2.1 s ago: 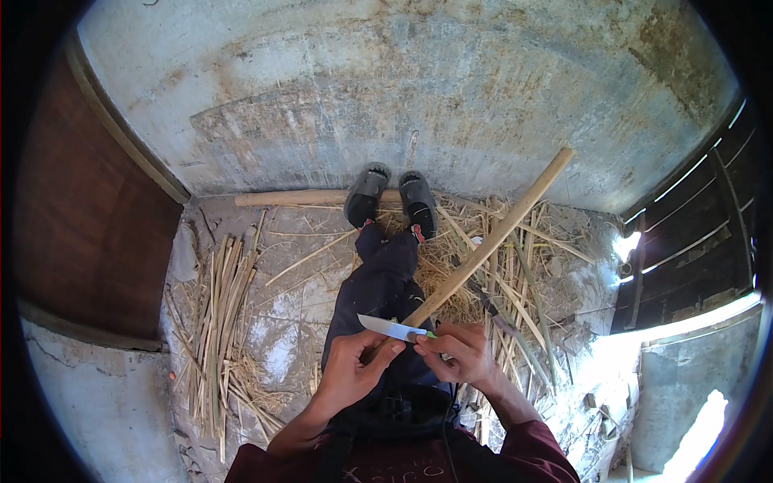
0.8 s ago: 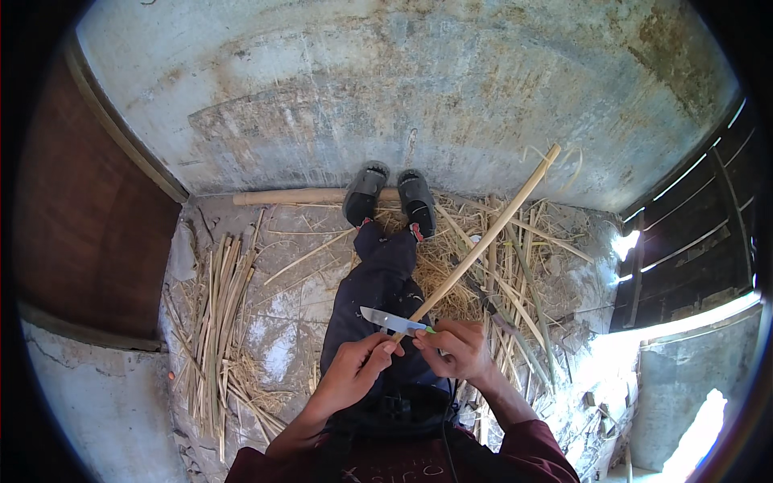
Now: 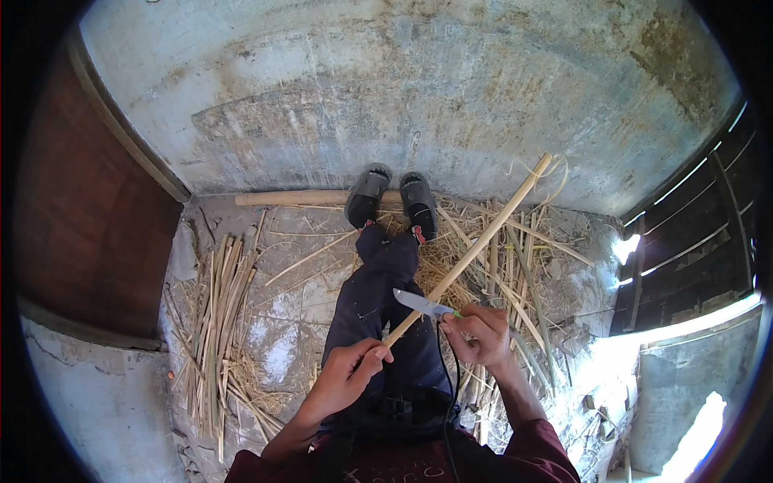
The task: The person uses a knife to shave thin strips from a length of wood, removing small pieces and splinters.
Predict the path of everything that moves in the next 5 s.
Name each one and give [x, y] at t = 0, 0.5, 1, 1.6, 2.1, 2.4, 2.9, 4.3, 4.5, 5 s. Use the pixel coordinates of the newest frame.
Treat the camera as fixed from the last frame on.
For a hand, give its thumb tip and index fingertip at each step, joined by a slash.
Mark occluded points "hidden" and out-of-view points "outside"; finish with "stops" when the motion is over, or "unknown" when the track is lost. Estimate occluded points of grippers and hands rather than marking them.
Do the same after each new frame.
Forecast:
long flat bamboo strip: [457, 272] [450, 272] [453, 273] [442, 292] [438, 298] [433, 300] [428, 300] [431, 260] [445, 254] [448, 254]
knife with green handle: [432, 308] [458, 294] [437, 290] [511, 252] [498, 253] [513, 232] [511, 227] [430, 297] [421, 299] [446, 273]
left hand: [381, 349]/[386, 361] [371, 353]/[376, 365] [375, 357]/[381, 365] [368, 368]/[372, 378] [366, 372]/[370, 380] [361, 376]/[364, 384] [358, 373]/[360, 378] [388, 326]/[387, 329] [399, 320]/[397, 323] [400, 326]/[392, 327]
right hand: [444, 322]/[450, 320] [460, 311]/[467, 311] [448, 309]/[452, 305] [508, 268]/[509, 266] [506, 264]/[507, 260] [518, 247]/[521, 247] [517, 238]/[520, 238] [438, 302]/[436, 292] [433, 304]/[429, 294] [451, 285]/[447, 275]

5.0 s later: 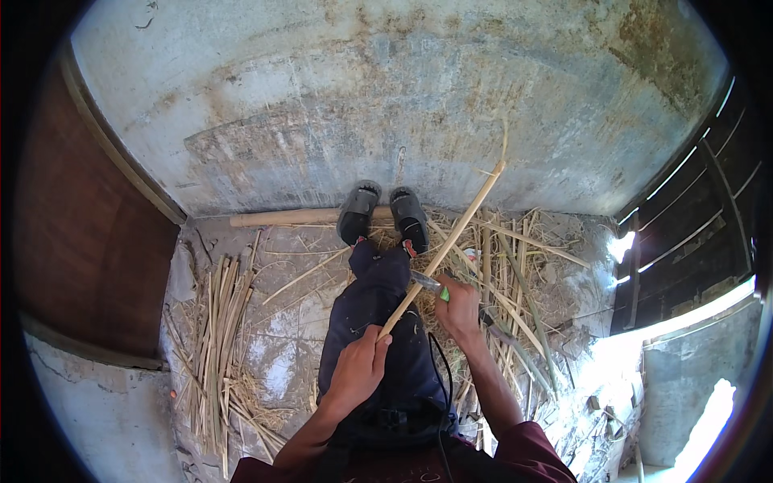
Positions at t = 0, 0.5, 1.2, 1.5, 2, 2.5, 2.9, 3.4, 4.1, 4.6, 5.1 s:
long flat bamboo strip: [432, 266] [433, 271] [434, 270] [436, 270] [420, 280] [430, 291] [422, 298] [423, 306] [401, 307] [418, 276] [420, 266]
knife with green handle: [434, 285] [429, 288] [428, 291] [434, 288] [448, 276] [444, 272] [481, 247] [482, 245] [471, 250] [413, 292] [406, 302]
left hand: [388, 338]/[381, 339] [385, 345]/[376, 346] [385, 346]/[376, 345] [384, 346]/[374, 346] [374, 349]/[365, 350] [381, 356]/[369, 358] [370, 365]/[359, 366] [369, 372]/[358, 375] [355, 367]/[344, 369] [369, 339]/[371, 354] [377, 330]/[379, 339]
right hand: [439, 296]/[434, 287] [444, 285]/[439, 275] [434, 297]/[427, 286] [444, 288]/[436, 277] [453, 287]/[448, 277] [455, 279]/[454, 273] [486, 260]/[484, 256] [486, 254]/[483, 245] [464, 262]/[466, 265] [427, 300]/[424, 292] [423, 307]/[419, 297]

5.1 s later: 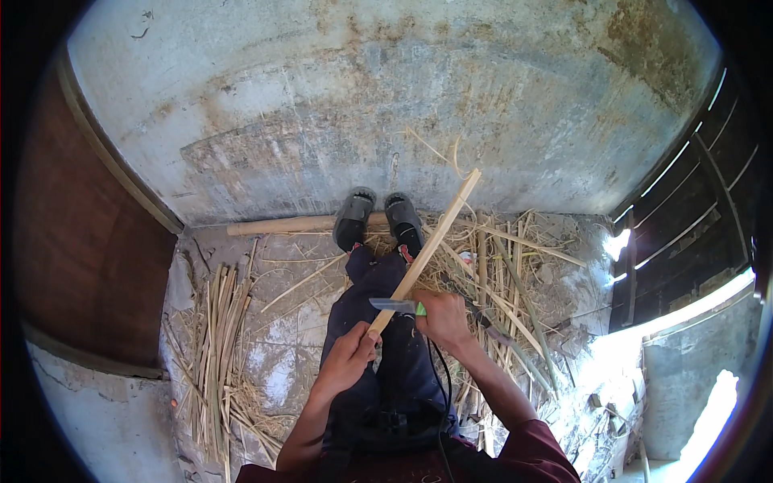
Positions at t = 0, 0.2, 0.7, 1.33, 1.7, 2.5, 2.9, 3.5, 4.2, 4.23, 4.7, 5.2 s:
long flat bamboo strip: [415, 269] [425, 268] [425, 299] [431, 309] [411, 282] [428, 271] [430, 266] [432, 271] [417, 287] [419, 290] [424, 315] [398, 284]
knife with green handle: [403, 305] [422, 279] [492, 207] [520, 226] [469, 280] [416, 298] [432, 286] [420, 293] [442, 277] [438, 276] [506, 241] [474, 269]
left hand: [375, 333]/[377, 342] [376, 343]/[374, 347] [374, 365]/[370, 364] [374, 368]/[373, 372] [364, 345]/[368, 360] [391, 342]/[383, 348] [388, 339]/[380, 347] [389, 346]/[380, 352] [377, 356]/[371, 361] [377, 356]/[371, 362] [372, 379]/[366, 383] [364, 352]/[362, 362]
right hand: [420, 310]/[416, 300] [439, 288]/[434, 279] [502, 223]/[500, 218] [507, 252]/[512, 256] [473, 287]/[468, 289] [434, 303]/[430, 292] [448, 290]/[447, 286] [436, 293]/[431, 279] [456, 281]/[452, 275] [454, 281]/[451, 276] [503, 246]/[503, 247] [471, 279]/[469, 286]

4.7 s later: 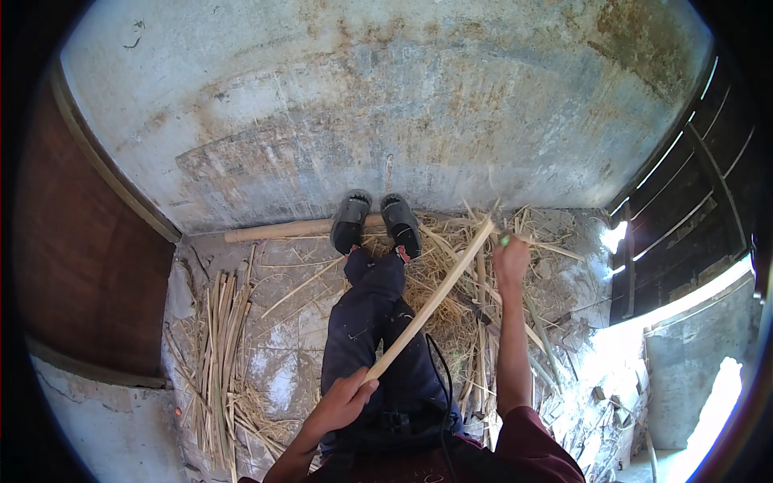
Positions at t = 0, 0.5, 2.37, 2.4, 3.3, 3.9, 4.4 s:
long flat bamboo strip: [423, 314] [395, 284] [431, 281] [433, 280] [435, 285] [429, 278] [425, 291]
knife with green handle: [501, 238] [471, 267] [454, 258] [456, 260] [454, 268] [419, 307] [445, 285]
left hand: [374, 381]/[367, 384] [364, 353]/[363, 363] [391, 350]/[390, 348] [392, 350]/[389, 348] [395, 354]/[391, 351] [393, 349]/[390, 347] [388, 359]/[385, 357]
right hand: [499, 243]/[498, 243] [468, 277]/[467, 284] [458, 280]/[453, 272] [461, 280]/[456, 272] [454, 286]/[451, 279] [428, 311]/[425, 307] [453, 291]/[447, 282]

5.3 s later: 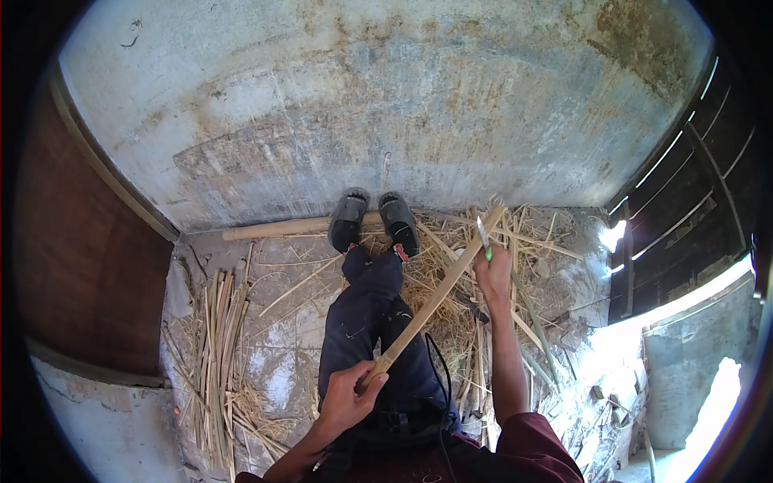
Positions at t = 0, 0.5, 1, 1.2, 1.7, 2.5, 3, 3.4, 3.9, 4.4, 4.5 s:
long flat bamboo strip: [429, 308] [427, 310] [424, 311] [423, 309] [415, 307] [434, 264] [436, 264] [438, 264] [436, 257] [438, 265] [434, 269]
knife with green handle: [484, 239] [486, 242] [492, 229] [495, 230] [515, 243] [409, 316] [421, 301] [414, 312] [402, 319] [438, 285] [419, 304]
left hand: [385, 376]/[380, 369] [379, 382]/[374, 375] [376, 380]/[371, 374] [376, 380]/[372, 374] [369, 373]/[366, 370] [390, 341]/[387, 336] [390, 343]/[397, 339] [390, 344]/[398, 343] [391, 342]/[390, 336] [391, 350]/[390, 346] [392, 349]/[390, 345]
right hand: [482, 250]/[482, 259] [483, 251]/[483, 252] [491, 238]/[492, 241] [484, 245]/[484, 253] [493, 256]/[497, 264] [425, 317]/[419, 308] [430, 302]/[427, 296] [427, 309]/[422, 301] [418, 319]/[413, 311] [442, 293]/[436, 285] [432, 305]/[428, 298]

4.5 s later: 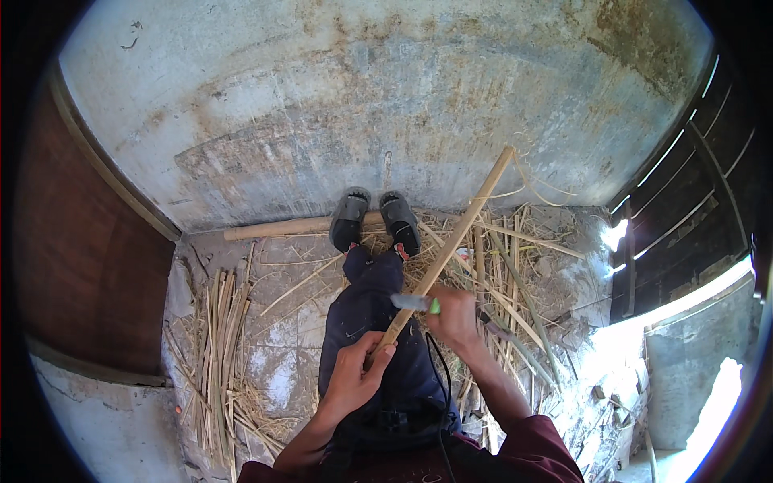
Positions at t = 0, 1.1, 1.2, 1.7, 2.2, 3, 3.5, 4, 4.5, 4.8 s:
long flat bamboo strip: [436, 268] [434, 287] [439, 271] [439, 273] [431, 288] [436, 314] [436, 310] [432, 309] [353, 292] [358, 293]
knife with green handle: [420, 303] [459, 266] [437, 288] [433, 292] [467, 258] [517, 225] [506, 228] [507, 214] [532, 261] [499, 279]
left hand: [393, 348]/[391, 344] [386, 363]/[386, 359] [384, 360]/[388, 357] [388, 359]/[392, 356] [382, 369]/[386, 364] [382, 385]/[384, 380] [381, 382]/[381, 374] [382, 380]/[379, 363] [314, 358]/[314, 356] [330, 352]/[324, 347]
right hand: [433, 304]/[429, 297] [458, 273]/[455, 272] [442, 289]/[440, 289] [439, 294]/[433, 289] [467, 260]/[466, 262] [506, 229]/[505, 235] [502, 232]/[502, 238] [507, 222]/[509, 226] [523, 278]/[525, 279] [495, 290]/[491, 292]

